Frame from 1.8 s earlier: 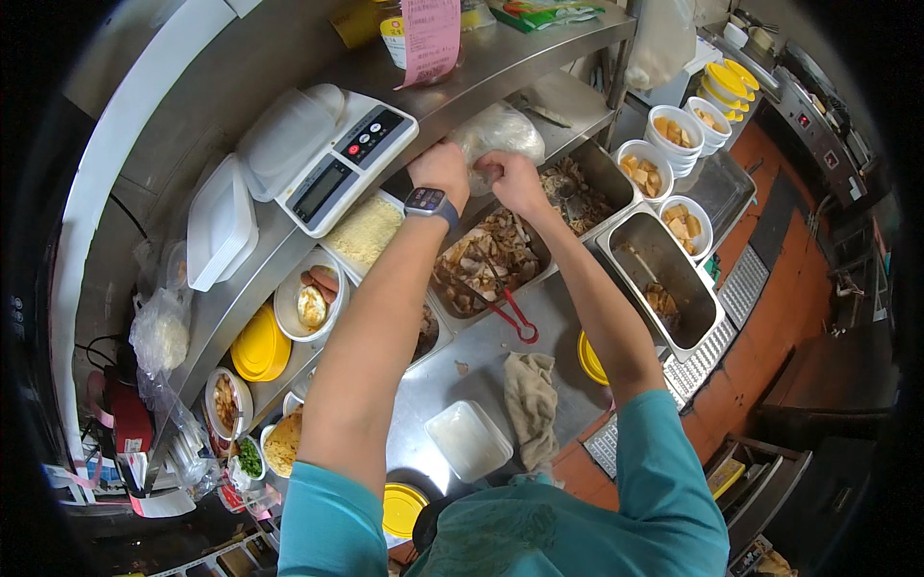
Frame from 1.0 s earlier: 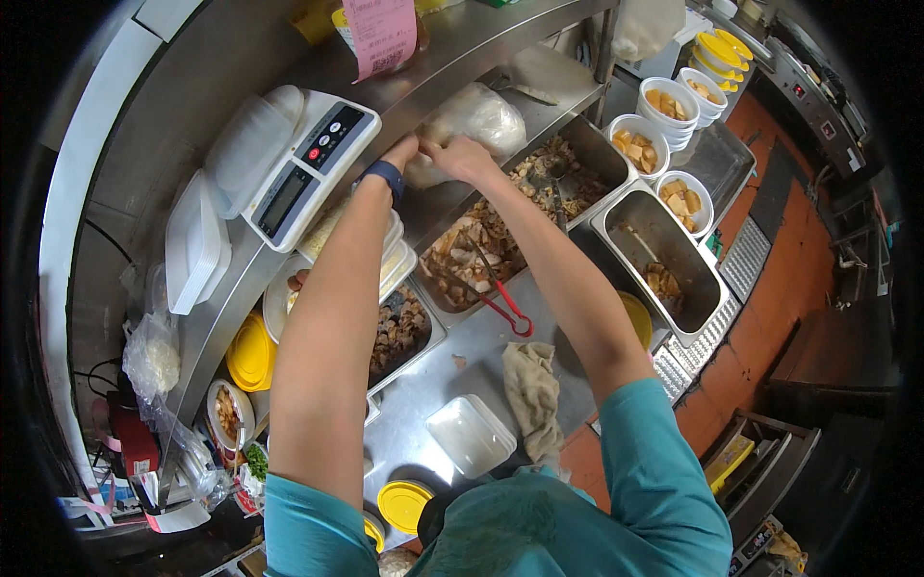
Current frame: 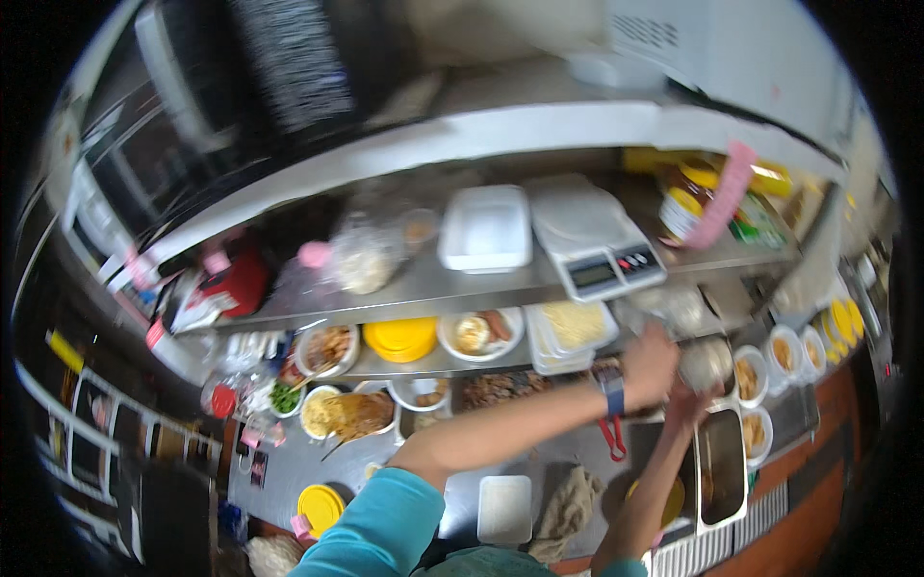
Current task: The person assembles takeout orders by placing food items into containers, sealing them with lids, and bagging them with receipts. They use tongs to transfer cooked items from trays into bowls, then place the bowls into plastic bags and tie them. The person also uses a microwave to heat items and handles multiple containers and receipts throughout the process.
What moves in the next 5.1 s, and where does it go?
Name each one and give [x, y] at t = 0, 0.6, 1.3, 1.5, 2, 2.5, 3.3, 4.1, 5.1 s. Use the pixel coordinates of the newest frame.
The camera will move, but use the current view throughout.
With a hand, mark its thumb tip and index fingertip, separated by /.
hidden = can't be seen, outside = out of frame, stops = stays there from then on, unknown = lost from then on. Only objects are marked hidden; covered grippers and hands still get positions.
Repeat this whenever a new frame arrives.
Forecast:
small clear bag of white buns: [703, 366] [478, 356] hidden hidden hidden hidden hidden hidden hidden
black microwave door: [152, 101] [186, 111] [104, 180] [171, 116] [154, 131] stops
round takeout bowl with yellow lid: [321, 509] [321, 509] [321, 509] hidden hidden hidden [335, 507] [392, 507] [358, 506]
round takeout bowl with yellow lid: [395, 527] [395, 527] [395, 527] [395, 527] [395, 527] [395, 527] [415, 524] [425, 516] [425, 516]
white plastic bag with red print: hidden hidden hidden hidden hidden hidden hidden [213, 281] [198, 356]
pink paper receipt: [302, 527] hidden hidden hidden hidden hidden [322, 524] [384, 541] [353, 537]
left hand: [660, 371]/[656, 361] [156, 109]/[170, 99] [62, 330]/[85, 327] [262, 142]/[251, 142] [332, 101]/[290, 115] [338, 102]/[288, 108] [306, 488]/[309, 483] [289, 463]/[290, 458] [194, 382]/[198, 377]
right hand: [716, 375]/[708, 356] [455, 427]/[506, 268] [238, 198]/[245, 171] [455, 480]/[450, 478] [507, 536]/[504, 530] [453, 550]/[451, 540] [454, 539]/[455, 537] [402, 534]/[403, 535] [273, 474]/[276, 462]

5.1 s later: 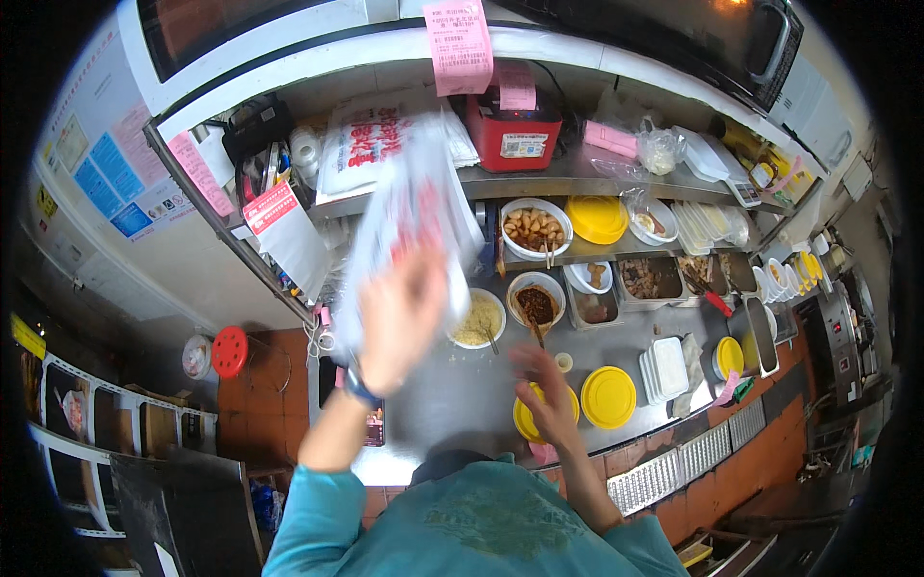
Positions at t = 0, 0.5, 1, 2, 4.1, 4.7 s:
small clear bag with white bun: hidden hidden hidden [807, 260] [738, 232] [666, 3]
black microwave door: [650, 26] [650, 26] hidden hidden hidden outside
white plastic bag with red print: [411, 231] [476, 433] [465, 434] [467, 421] stops
left hand: [436, 266]/[438, 257] [438, 434]/[436, 433] [438, 439]/[440, 421] [701, 288]/[696, 243] unknown
right hand: [521, 385]/[520, 367] [481, 437]/[479, 430] [492, 450]/[490, 439] [781, 232]/[810, 201] [742, 237]/[742, 235] [693, 31]/[713, 11]

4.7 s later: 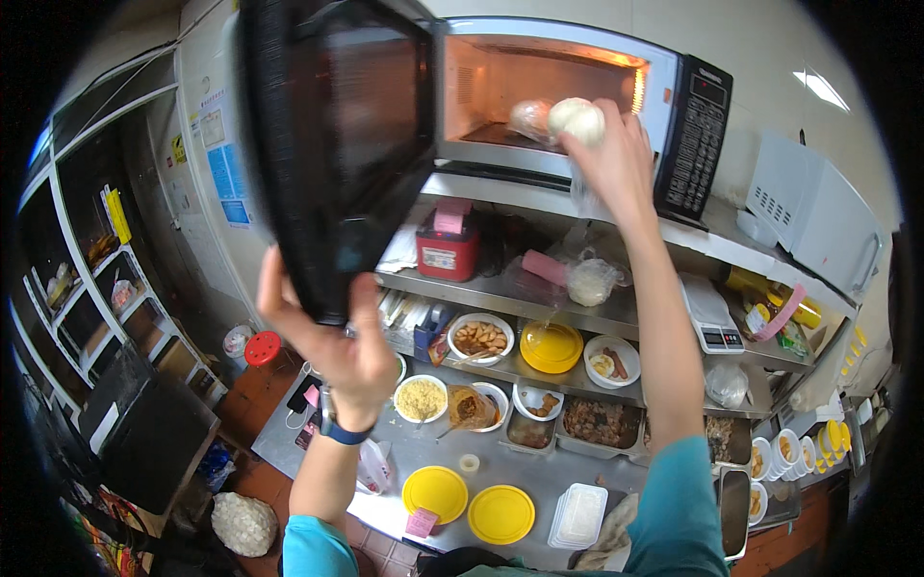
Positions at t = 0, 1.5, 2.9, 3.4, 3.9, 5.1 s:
black microwave door: [344, 137] [574, 110] hidden hidden hidden hidden
pink paper receipt: [420, 522] [420, 522] [420, 522] [420, 522] [434, 534] [376, 510]
left hand: [362, 277]/[277, 241] [370, 504]/[371, 501] [356, 458]/[362, 460] [368, 470]/[384, 449] [390, 494]/[388, 490] [358, 475]/[365, 472]
right hand: [571, 145]/[605, 115] [691, 198]/[725, 183] [360, 486]/[358, 480] [382, 492]/[391, 469] [445, 514]/[451, 532] [376, 481]/[383, 471]

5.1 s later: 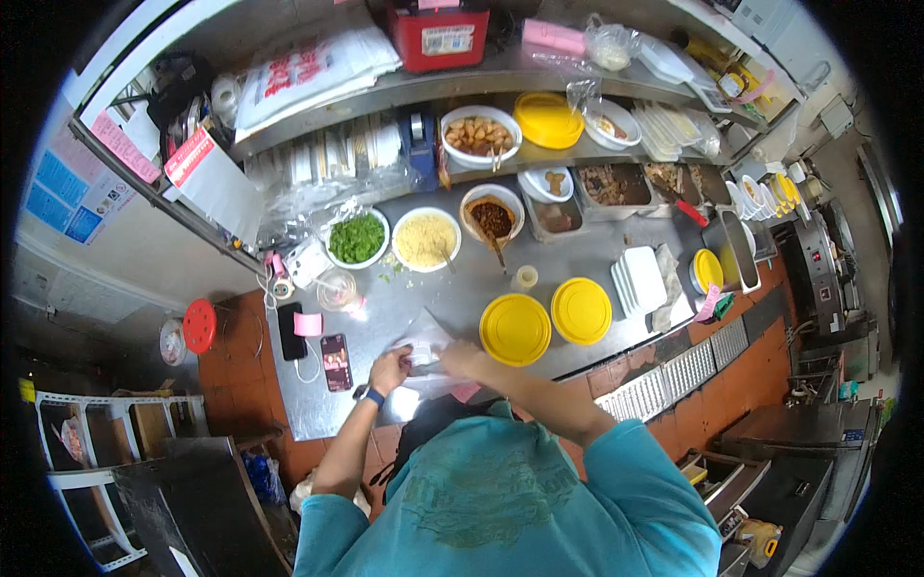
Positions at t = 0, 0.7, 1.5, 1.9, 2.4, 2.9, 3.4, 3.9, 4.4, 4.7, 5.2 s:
round takeout bowl with yellow lid: [515, 329] [517, 327] [426, 355] [420, 352] [410, 356] stops
round takeout bowl with yellow lid: [582, 312] [582, 312] [582, 312] [582, 312] [582, 312] [582, 312] [582, 312] [582, 312] [582, 312] [577, 309] [568, 346]
white plastic bag with red print: [310, 72] [310, 72] [310, 72] [310, 72] [310, 72] [321, 71] [464, 272] [509, 359] [509, 350] [512, 351] [503, 345]
left hand: [411, 368]/[413, 360] [411, 396]/[405, 365] [420, 395]/[421, 394] [382, 360]/[375, 351] [364, 348]/[362, 339] [344, 37]/[336, 34] [496, 317]/[493, 309] [479, 368]/[480, 363] [506, 355]/[502, 320] [503, 373]/[506, 360] [517, 387]/[515, 384]
right hand: [440, 361]/[436, 344] [536, 355]/[532, 352] [475, 383]/[461, 371] [467, 326]/[470, 314] [466, 346]/[466, 335] [519, 379]/[516, 371] [519, 332]/[512, 324] [540, 362]/[539, 355] [555, 359]/[552, 354] [591, 332]/[584, 334] [600, 357]/[593, 355]

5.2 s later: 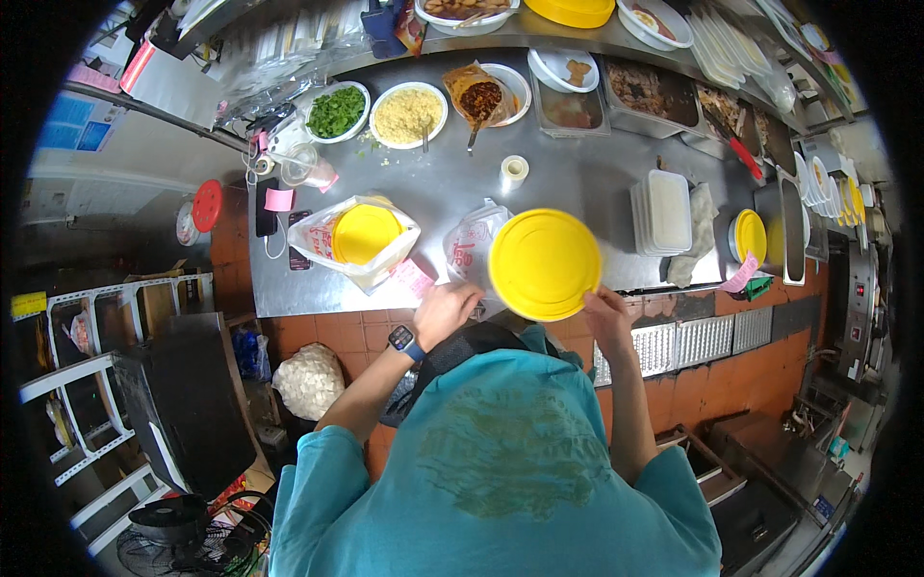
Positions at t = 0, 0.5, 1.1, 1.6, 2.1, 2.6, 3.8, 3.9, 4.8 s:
round takeout bowl with yellow lid: [544, 264] [477, 253] [476, 250] [468, 247] [468, 247] [468, 247] [468, 247] [468, 247] hidden
white plastic bag with red print: [474, 245] [481, 259] [486, 251] [488, 249] [487, 246] [482, 242] [482, 244] [485, 247] [454, 244]
long pink paper receipt: hidden hidden hidden hidden [596, 233] [524, 291] [523, 305] stops
rectangular plastic box of rice: [668, 211] [668, 211] [668, 211] [668, 211] [668, 211] [668, 211] [478, 244] stops
rectangular plastic box of rice: hidden hidden hidden hidden hidden hidden [660, 213] [660, 213] [358, 240]
left hand: [477, 298]/[477, 294] [448, 281]/[443, 278] [438, 246]/[424, 225] [441, 239]/[431, 229] [521, 281]/[515, 274] [495, 275]/[492, 272] [460, 309]/[468, 301] [456, 305]/[468, 290] [354, 311]/[356, 298]
right hand: [587, 290]/[580, 284] [538, 265]/[538, 250] [535, 244]/[537, 236] unknown

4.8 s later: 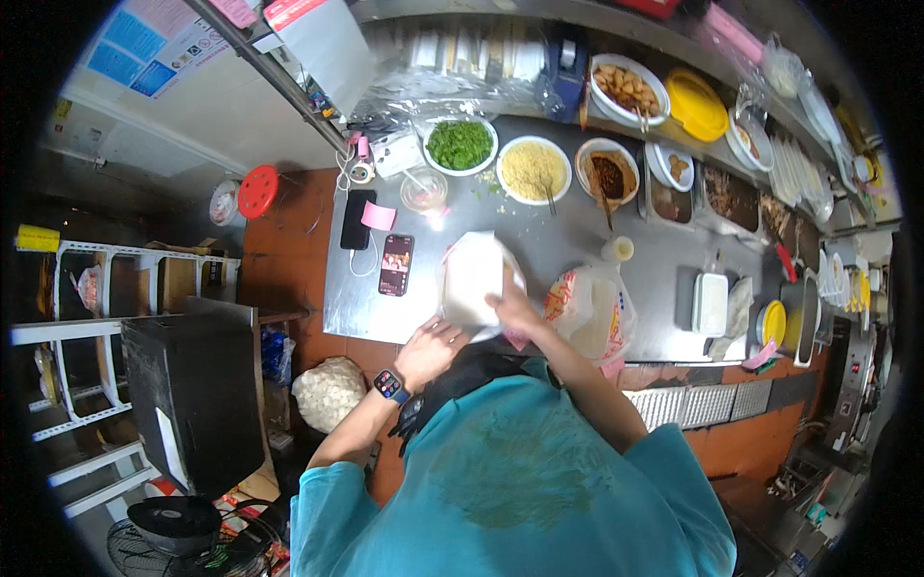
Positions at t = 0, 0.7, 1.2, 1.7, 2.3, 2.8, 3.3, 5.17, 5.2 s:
long pink paper receipt: [612, 369] [612, 369] [612, 369] [612, 369] [612, 369] [615, 360] [617, 351] [573, 365] [572, 366]
wrapped chopsticks and spoon pack: hidden [488, 60] [531, 348] [481, 280] [481, 280] [481, 280] [481, 280] hidden hidden
wrapped chopsticks and spoon pack: hidden hidden hidden hidden [657, 289] [583, 297] [592, 310] hidden hidden
left hand: [456, 351]/[462, 339] [451, 270]/[449, 256] [466, 347]/[480, 328] [471, 351]/[474, 342] [573, 366]/[590, 352] [562, 360]/[554, 347] [561, 307]/[566, 312] [445, 276]/[440, 281] [442, 275]/[438, 282]
right hand: [488, 293]/[501, 265] [485, 51]/[490, 59] [548, 347]/[524, 325] [480, 127]/[496, 122] [662, 305]/[650, 277] [571, 329]/[578, 304] [610, 324]/[601, 304] [509, 303]/[509, 288] [517, 301]/[518, 287]

